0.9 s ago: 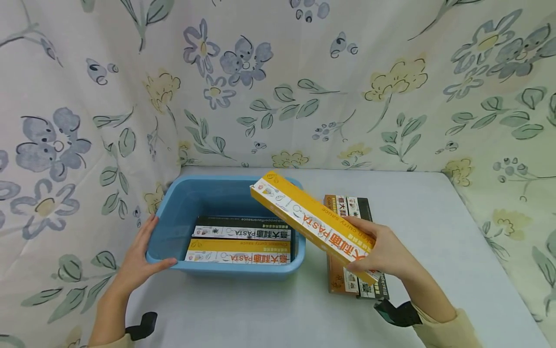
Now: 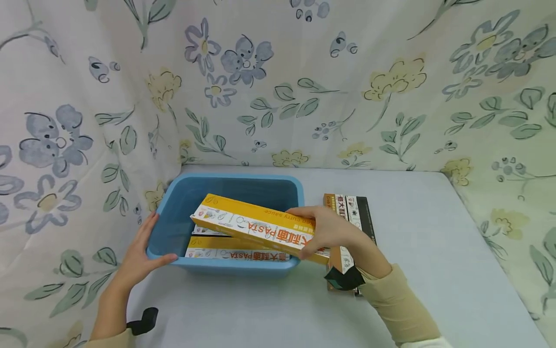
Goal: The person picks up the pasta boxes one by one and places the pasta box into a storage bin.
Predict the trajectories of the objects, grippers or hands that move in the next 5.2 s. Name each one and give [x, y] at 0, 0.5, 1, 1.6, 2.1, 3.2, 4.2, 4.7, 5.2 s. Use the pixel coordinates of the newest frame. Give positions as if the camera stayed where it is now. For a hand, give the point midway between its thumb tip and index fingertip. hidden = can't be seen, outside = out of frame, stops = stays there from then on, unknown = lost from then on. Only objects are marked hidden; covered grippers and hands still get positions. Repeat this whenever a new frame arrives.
yellow and white pasta box: [262, 228] [238, 227] [233, 238] [234, 245] stops
right hand: [291, 234] [260, 228] [242, 236] [238, 247] [236, 248] [247, 242] [335, 224] [363, 240] [371, 265]

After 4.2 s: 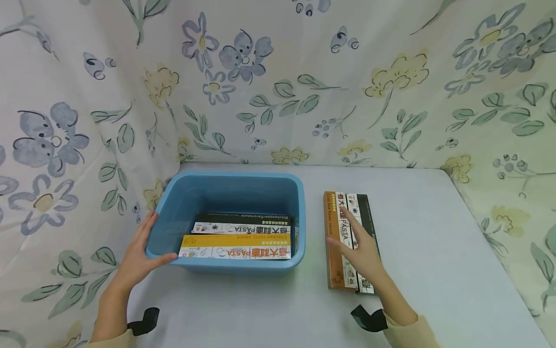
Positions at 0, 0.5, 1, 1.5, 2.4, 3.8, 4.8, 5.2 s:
black and white pasta box: [364, 240] [364, 240] [364, 240] [364, 240] [370, 244] [377, 222] [362, 218] [347, 217]
right hand: [336, 223] [364, 239] [372, 264] [373, 271] [379, 275] [397, 255] [387, 247] [375, 245]

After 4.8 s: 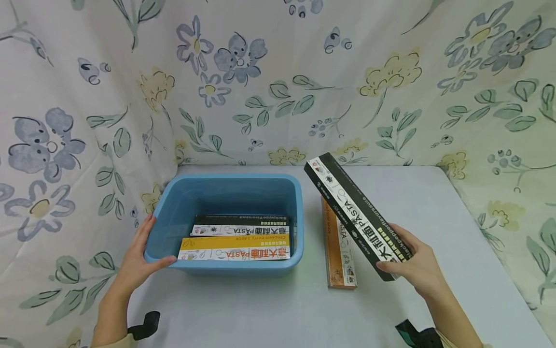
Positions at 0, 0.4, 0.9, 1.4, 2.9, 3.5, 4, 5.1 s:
black and white pasta box: [358, 216] [343, 214] [324, 211] [292, 209] [241, 213] [236, 202] [236, 208] [238, 222]
right hand: [385, 245] [373, 243] [354, 238] [326, 232] [267, 213] [253, 198] [242, 202] [258, 190]

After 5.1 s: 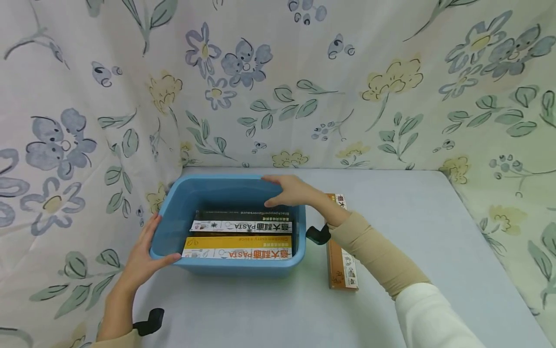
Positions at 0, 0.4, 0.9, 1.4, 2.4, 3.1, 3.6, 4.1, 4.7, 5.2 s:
brown and white pasta box: [341, 245] [341, 245] [341, 245] [341, 245] [340, 237] [345, 229] [350, 222] [350, 214] [338, 202] [318, 204]
right hand: [262, 191] [300, 185] [332, 217] [340, 244] [344, 260] [353, 252] [359, 245] [361, 236] [354, 225] [340, 225]

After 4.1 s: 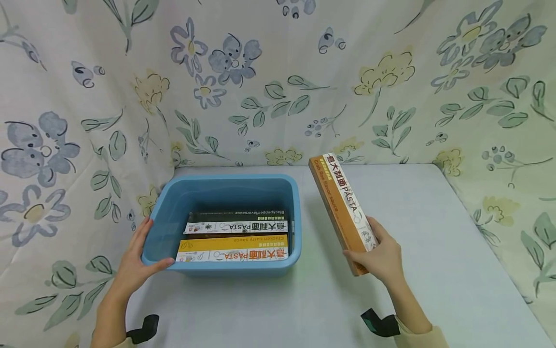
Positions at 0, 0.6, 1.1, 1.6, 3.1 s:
brown and white pasta box: [344, 213] [332, 202] [311, 204] [287, 208] [221, 241]
right hand: [357, 233] [349, 223] [335, 223] [314, 221] [231, 238]

